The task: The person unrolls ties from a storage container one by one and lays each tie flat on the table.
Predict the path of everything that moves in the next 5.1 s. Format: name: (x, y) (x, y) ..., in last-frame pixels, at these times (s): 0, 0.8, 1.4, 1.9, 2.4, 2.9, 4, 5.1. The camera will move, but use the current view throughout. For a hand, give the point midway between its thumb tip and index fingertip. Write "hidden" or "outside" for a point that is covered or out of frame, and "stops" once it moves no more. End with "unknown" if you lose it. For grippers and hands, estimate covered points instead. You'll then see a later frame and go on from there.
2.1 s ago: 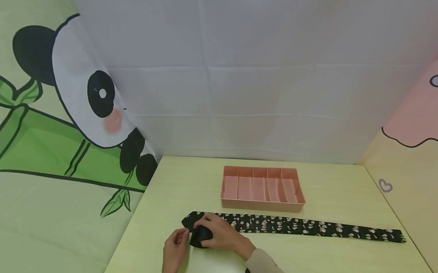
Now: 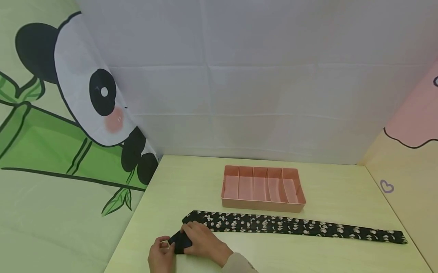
dark navy tie: (180, 242) (187, 241) (190, 241) (192, 241) (195, 242) (197, 242) (203, 242) (208, 243)
left hand: (165, 240) (173, 237) stops
right hand: (177, 239) (182, 238) (187, 237) (192, 236) (198, 236) (201, 237) (213, 238) (225, 240)

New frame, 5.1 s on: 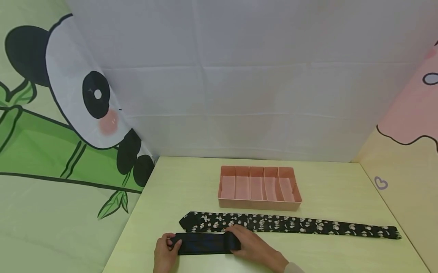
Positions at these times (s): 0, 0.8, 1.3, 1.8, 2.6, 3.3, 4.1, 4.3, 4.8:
dark navy tie: (205, 243) (210, 243) (213, 243) (216, 243) (221, 244) (224, 244) (229, 244) (230, 244) (234, 245)
right hand: (222, 240) (231, 240) (236, 240) (241, 240) (251, 241) (258, 242) (265, 243) (268, 243) (275, 244)

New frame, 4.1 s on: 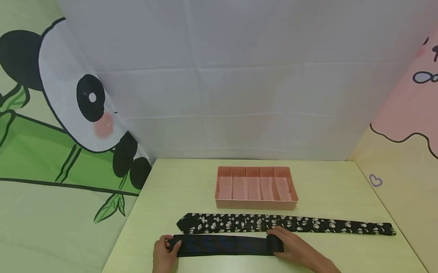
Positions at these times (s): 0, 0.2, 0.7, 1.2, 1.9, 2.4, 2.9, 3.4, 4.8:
dark navy tie: (227, 245) (228, 245) (232, 245) (235, 245) (239, 246) (241, 245) (245, 245) (248, 245) (257, 246)
right hand: (263, 242) (265, 243) (272, 243) (278, 244) (285, 244) (291, 245) (298, 245) (304, 245) (321, 248)

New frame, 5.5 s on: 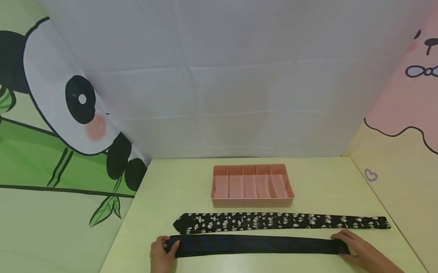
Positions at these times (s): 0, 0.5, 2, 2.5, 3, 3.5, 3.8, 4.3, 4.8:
dark navy tie: (258, 244) (261, 244) (267, 244) (269, 244) (270, 244) (273, 244) stops
right hand: (327, 248) (333, 248) (348, 250) (351, 251) (354, 251) (357, 248) (360, 247) (364, 248) (368, 244)

